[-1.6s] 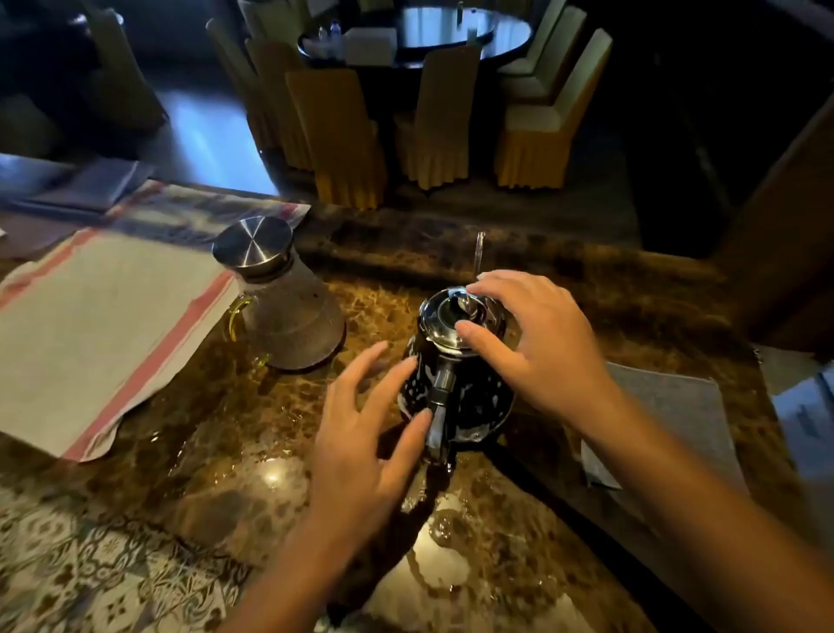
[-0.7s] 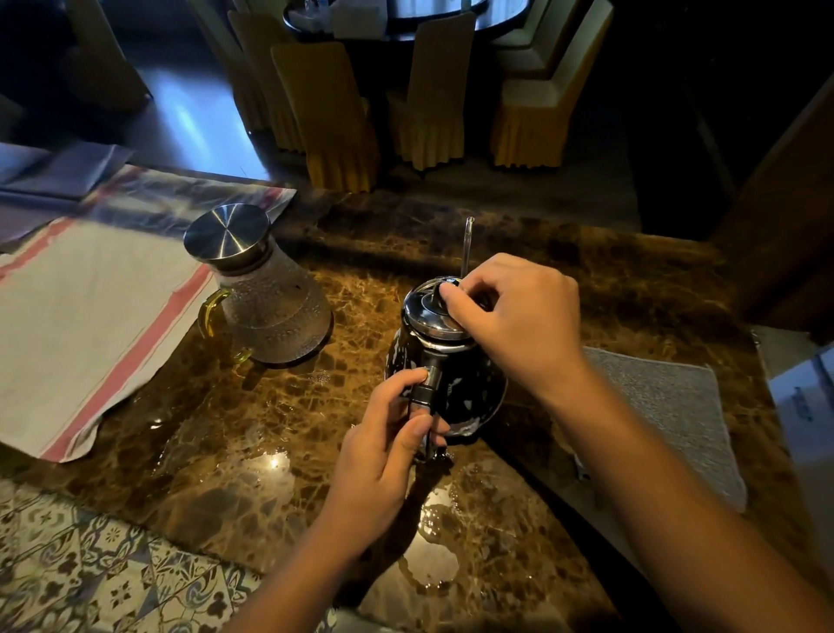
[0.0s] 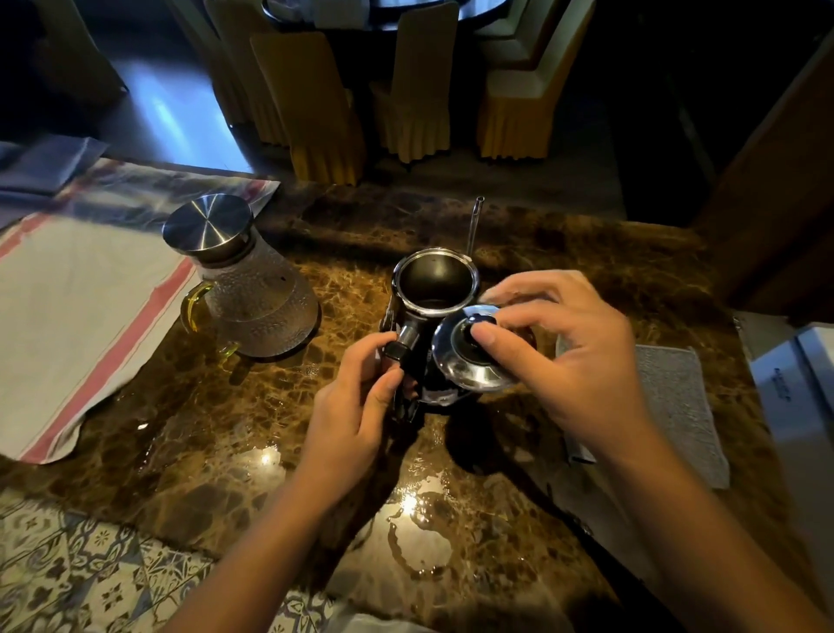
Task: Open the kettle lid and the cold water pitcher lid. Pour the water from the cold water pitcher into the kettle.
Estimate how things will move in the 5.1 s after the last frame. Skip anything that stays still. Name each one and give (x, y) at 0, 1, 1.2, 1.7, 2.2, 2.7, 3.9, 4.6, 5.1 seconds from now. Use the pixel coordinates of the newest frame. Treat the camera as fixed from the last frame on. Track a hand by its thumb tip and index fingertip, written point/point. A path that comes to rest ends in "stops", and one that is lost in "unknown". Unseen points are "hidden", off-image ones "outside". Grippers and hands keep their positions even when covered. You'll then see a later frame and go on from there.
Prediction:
round metal kettle lid with knob: (476, 347) (487, 464) stops
textured glass pitcher with yellow handle: (254, 295) (254, 295) (254, 295) (254, 295) (254, 295) (251, 302) (239, 284) (247, 280) (245, 279)
flat steel pitcher lid: (208, 224) (208, 224) (208, 224) (208, 224) (208, 224) (213, 226) (234, 220) (380, 474) (408, 495)
left hand: (394, 370)/(393, 330) (389, 372)/(395, 330) (389, 372)/(393, 329) (326, 346)/(308, 292) (186, 293)/(160, 254) (191, 303)/(198, 273) (185, 302)/(208, 283) (199, 305)/(213, 288) (208, 307)/(203, 287)
right hand: (483, 324)/(483, 325) (490, 471)/(490, 459) (490, 468)/(487, 456) (476, 285)/(468, 270) (195, 246)/(195, 172) (160, 242)/(165, 190) (176, 195)/(212, 166) (323, 459)/(363, 425) (351, 488)/(396, 466)

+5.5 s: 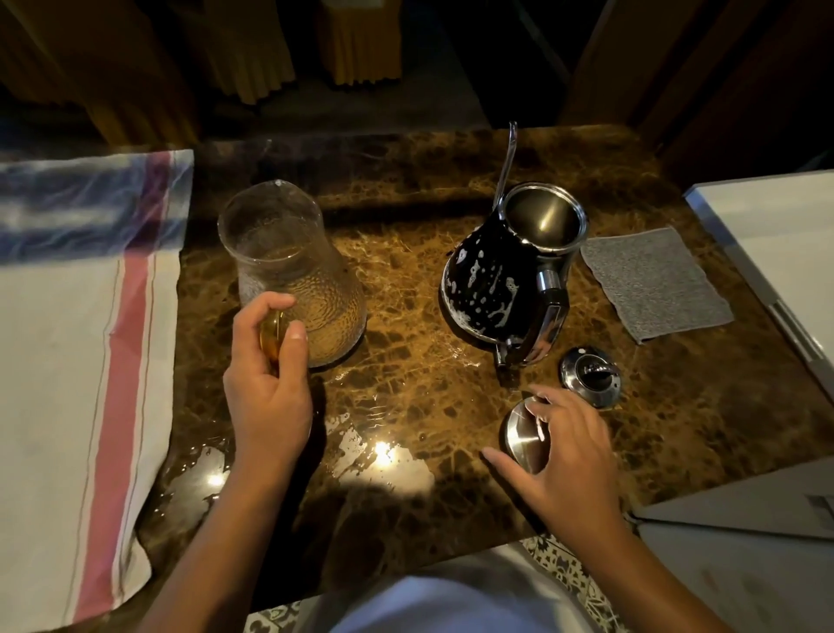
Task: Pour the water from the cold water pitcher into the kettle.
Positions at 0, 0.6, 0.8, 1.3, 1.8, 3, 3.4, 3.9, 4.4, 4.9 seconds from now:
black gooseneck kettle: (509, 277) (505, 281) (483, 274) (478, 270) (470, 273) (474, 285) stops
textured glass pitcher with yellow handle: (298, 279) (297, 284) (299, 285) (318, 305) (321, 329) (412, 261) (405, 278) (392, 284) stops
left hand: (297, 328)/(295, 304) (279, 325)/(275, 296) (278, 322)/(274, 319) (281, 318)/(325, 365) (255, 277)/(281, 348) (489, 156)/(391, 176) (489, 161)/(390, 203) (469, 190)/(361, 210) (473, 190)/(361, 203) (481, 185)/(362, 197)
right hand: (486, 448)/(524, 409) (527, 296)/(512, 316) (514, 285)/(505, 317) (530, 277)/(527, 313) (529, 277)/(525, 317) (532, 291)/(525, 326) (549, 289)/(518, 308) (545, 288)/(517, 318) stops

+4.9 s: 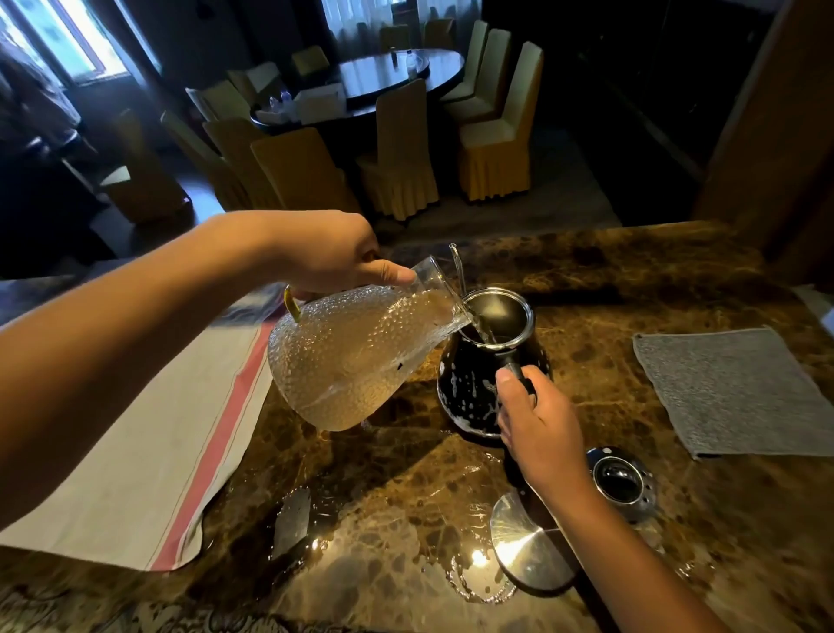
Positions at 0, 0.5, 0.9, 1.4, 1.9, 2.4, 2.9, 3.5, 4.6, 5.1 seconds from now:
textured glass pitcher with yellow handle: (361, 347) (361, 344) (360, 343) (360, 342) (360, 341) (362, 340) (361, 338) (360, 332) (358, 326) (361, 344)
left hand: (417, 283)/(352, 290) (419, 286)/(355, 285) (418, 287)/(356, 283) (418, 288)/(355, 284) (419, 287)/(351, 282) (419, 288)/(354, 282) (427, 280)/(352, 278) (431, 287)/(354, 274) (438, 283)/(372, 265) (415, 285)/(372, 288)

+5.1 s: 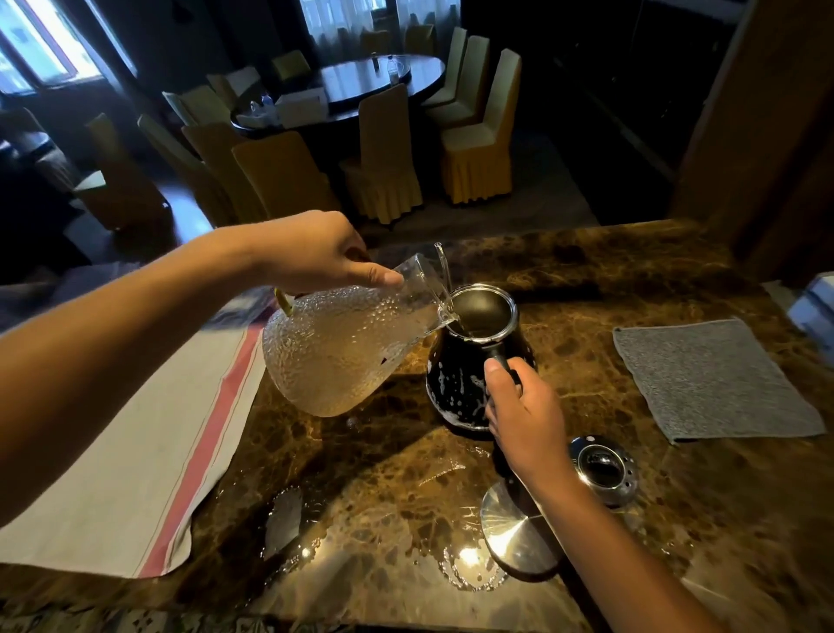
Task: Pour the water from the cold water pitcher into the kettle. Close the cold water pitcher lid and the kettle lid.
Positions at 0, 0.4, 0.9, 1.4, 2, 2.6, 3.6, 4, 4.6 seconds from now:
textured glass pitcher with yellow handle: (352, 339) (342, 340) (273, 346) (286, 359) (296, 359) (311, 357) (319, 363) (308, 361) (280, 358)
flat steel pitcher lid: (525, 525) (525, 525) (525, 525) (525, 525) (525, 525) (525, 525) (525, 525) (516, 526) (390, 431)
left hand: (403, 280)/(361, 285) (341, 275)/(311, 309) (221, 310)/(211, 360) (234, 340)/(259, 384) (250, 346)/(275, 380) (275, 350)/(284, 395) (287, 367)/(300, 410) (289, 367)/(291, 416) (290, 372)/(288, 416)
right hand: (488, 361)/(496, 397) (488, 362)/(494, 400) (485, 359)/(489, 398) (486, 364)/(487, 400) (485, 364)/(490, 401) (484, 364)/(492, 402) (521, 420)/(519, 404) (468, 550)/(493, 466) (346, 457)/(380, 384)

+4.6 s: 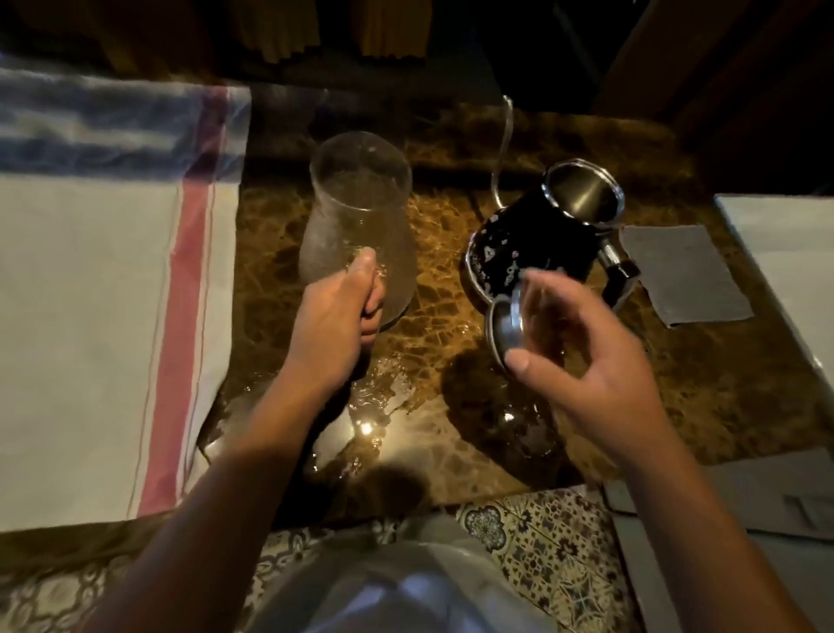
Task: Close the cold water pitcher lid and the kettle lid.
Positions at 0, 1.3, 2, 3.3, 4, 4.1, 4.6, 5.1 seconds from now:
black gooseneck kettle: (541, 245) (541, 245) (541, 245) (553, 249) (539, 256) (536, 256) (538, 260) (537, 263)
round metal kettle lid with knob: (632, 352) (632, 352) (632, 352) (631, 351) (709, 200) (692, 177) (581, 198) (575, 202)
textured glass pitcher with yellow handle: (358, 232) (348, 243) (338, 253) (388, 247) stops
flat steel pitcher lid: (524, 326) (360, 159) (350, 159) (361, 162) stops
left hand: (365, 252)/(376, 311) (373, 259)/(379, 310) (372, 278)/(407, 274) (638, 286)/(643, 253) (586, 285)/(585, 254) (583, 286)/(581, 256) (592, 283)/(572, 255) (586, 281)/(572, 256)
right hand: (514, 358)/(529, 274) (320, 174)/(331, 121) (330, 190)/(324, 145) (628, 347)/(629, 347) (736, 175)/(725, 178) (721, 145)/(705, 152) (590, 168)/(579, 169) (567, 173)/(563, 165)

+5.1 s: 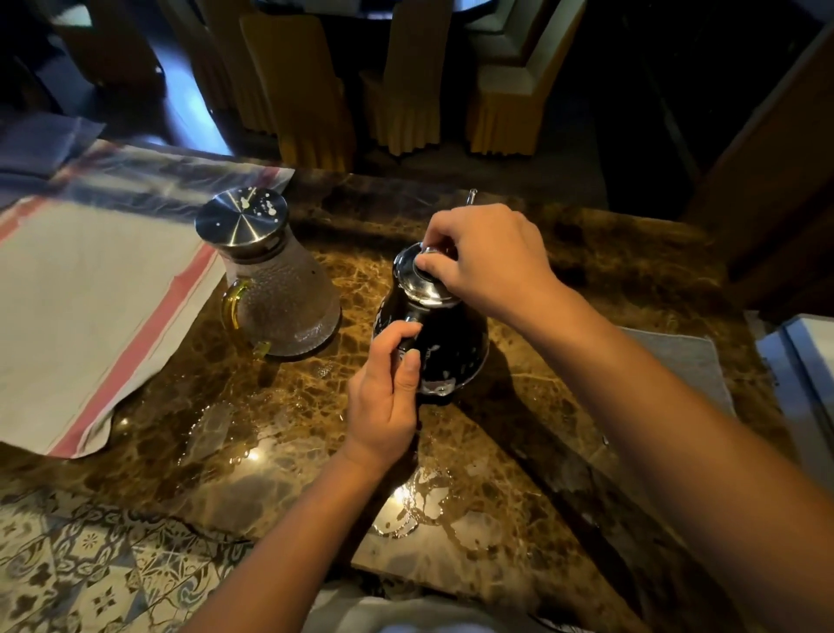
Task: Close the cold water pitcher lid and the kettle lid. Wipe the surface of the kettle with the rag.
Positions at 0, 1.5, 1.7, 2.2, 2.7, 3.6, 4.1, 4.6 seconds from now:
round metal kettle lid with knob: (429, 274) (471, 284) (470, 282) (471, 278) (471, 278) (466, 273) stops
gray square rag: (678, 373) (665, 390) (659, 392) (574, 318) (492, 304) (474, 286) (489, 298) (495, 331)
left hand: (409, 346)/(409, 321) (481, 261)/(492, 257) (482, 255)/(488, 253) (481, 246)/(487, 244) (477, 243)/(482, 249) (461, 243)/(474, 244) stops
right hand: (412, 246)/(423, 240) (603, 356)/(633, 332) (611, 362)/(621, 345) (635, 292)/(611, 283) (495, 316)/(485, 295) (473, 276)/(448, 297) (482, 312)/(472, 289) (499, 332)/(487, 297)

